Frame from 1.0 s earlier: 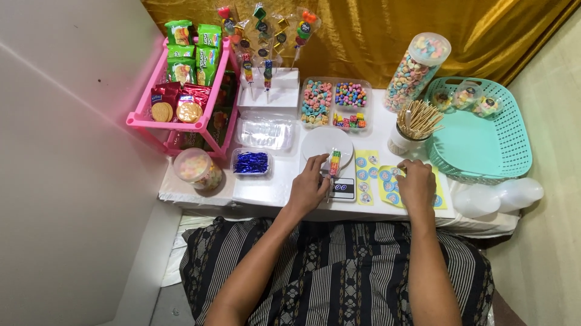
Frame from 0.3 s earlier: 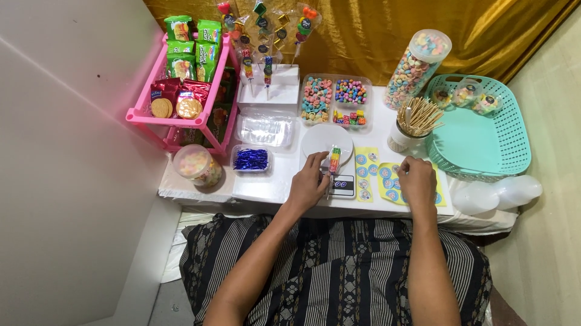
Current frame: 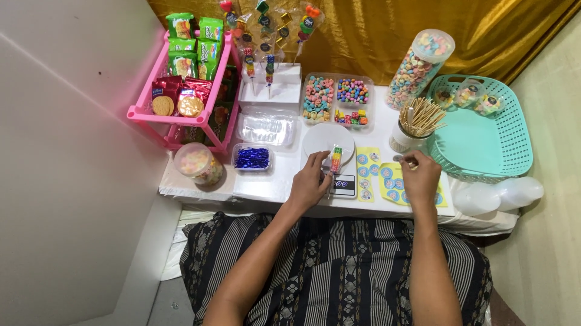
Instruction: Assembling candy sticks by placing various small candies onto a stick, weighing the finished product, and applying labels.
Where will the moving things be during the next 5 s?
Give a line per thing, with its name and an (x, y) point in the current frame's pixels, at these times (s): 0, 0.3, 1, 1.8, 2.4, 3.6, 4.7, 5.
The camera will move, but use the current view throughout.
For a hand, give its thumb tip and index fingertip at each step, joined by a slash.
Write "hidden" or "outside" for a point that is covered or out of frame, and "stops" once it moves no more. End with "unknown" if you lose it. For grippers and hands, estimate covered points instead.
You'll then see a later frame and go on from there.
round blue label sticker: (398, 158) (357, 158) (336, 159) (337, 160) stops
right hand: (401, 164)/(403, 161) (360, 157)/(358, 157) (338, 156)/(340, 155) (340, 159)/(338, 157) (342, 165)/(340, 160) stops

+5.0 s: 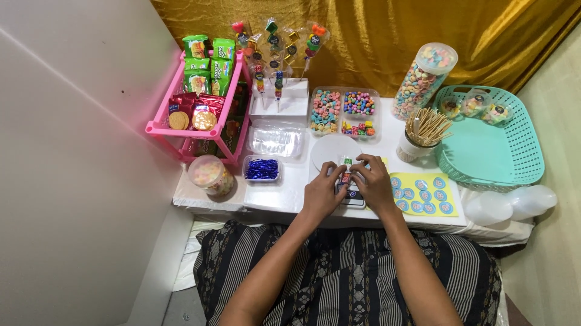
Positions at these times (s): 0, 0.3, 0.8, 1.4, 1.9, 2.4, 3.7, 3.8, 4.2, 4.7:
wrapped rainbow candy stick: (347, 172) (347, 172) (348, 172) (346, 171) (335, 178) (337, 182) (333, 181) (333, 181) (327, 177) (327, 177)
round blue label sticker: (348, 169) (348, 169) (349, 167) (346, 166) (335, 175) (337, 178) (334, 178) (334, 177) (328, 174) (327, 172)
left hand: (345, 187)/(345, 168) (345, 186)/(345, 168) (345, 185)/(338, 164) (338, 177)/(329, 162) (336, 174)/(335, 177) (339, 177)/(338, 181) (333, 176)/(334, 182) (332, 175)/(334, 182) (327, 172)/(328, 176) (327, 173)/(327, 179)
right hand: (351, 176)/(350, 170) (353, 177)/(352, 164) (358, 168)/(361, 157) (353, 169)/(354, 161) (339, 174)/(340, 169) (340, 176)/(343, 175) (339, 181)/(342, 179) (341, 180)/(342, 176) (337, 188)/(337, 183) (331, 198)/(330, 199)

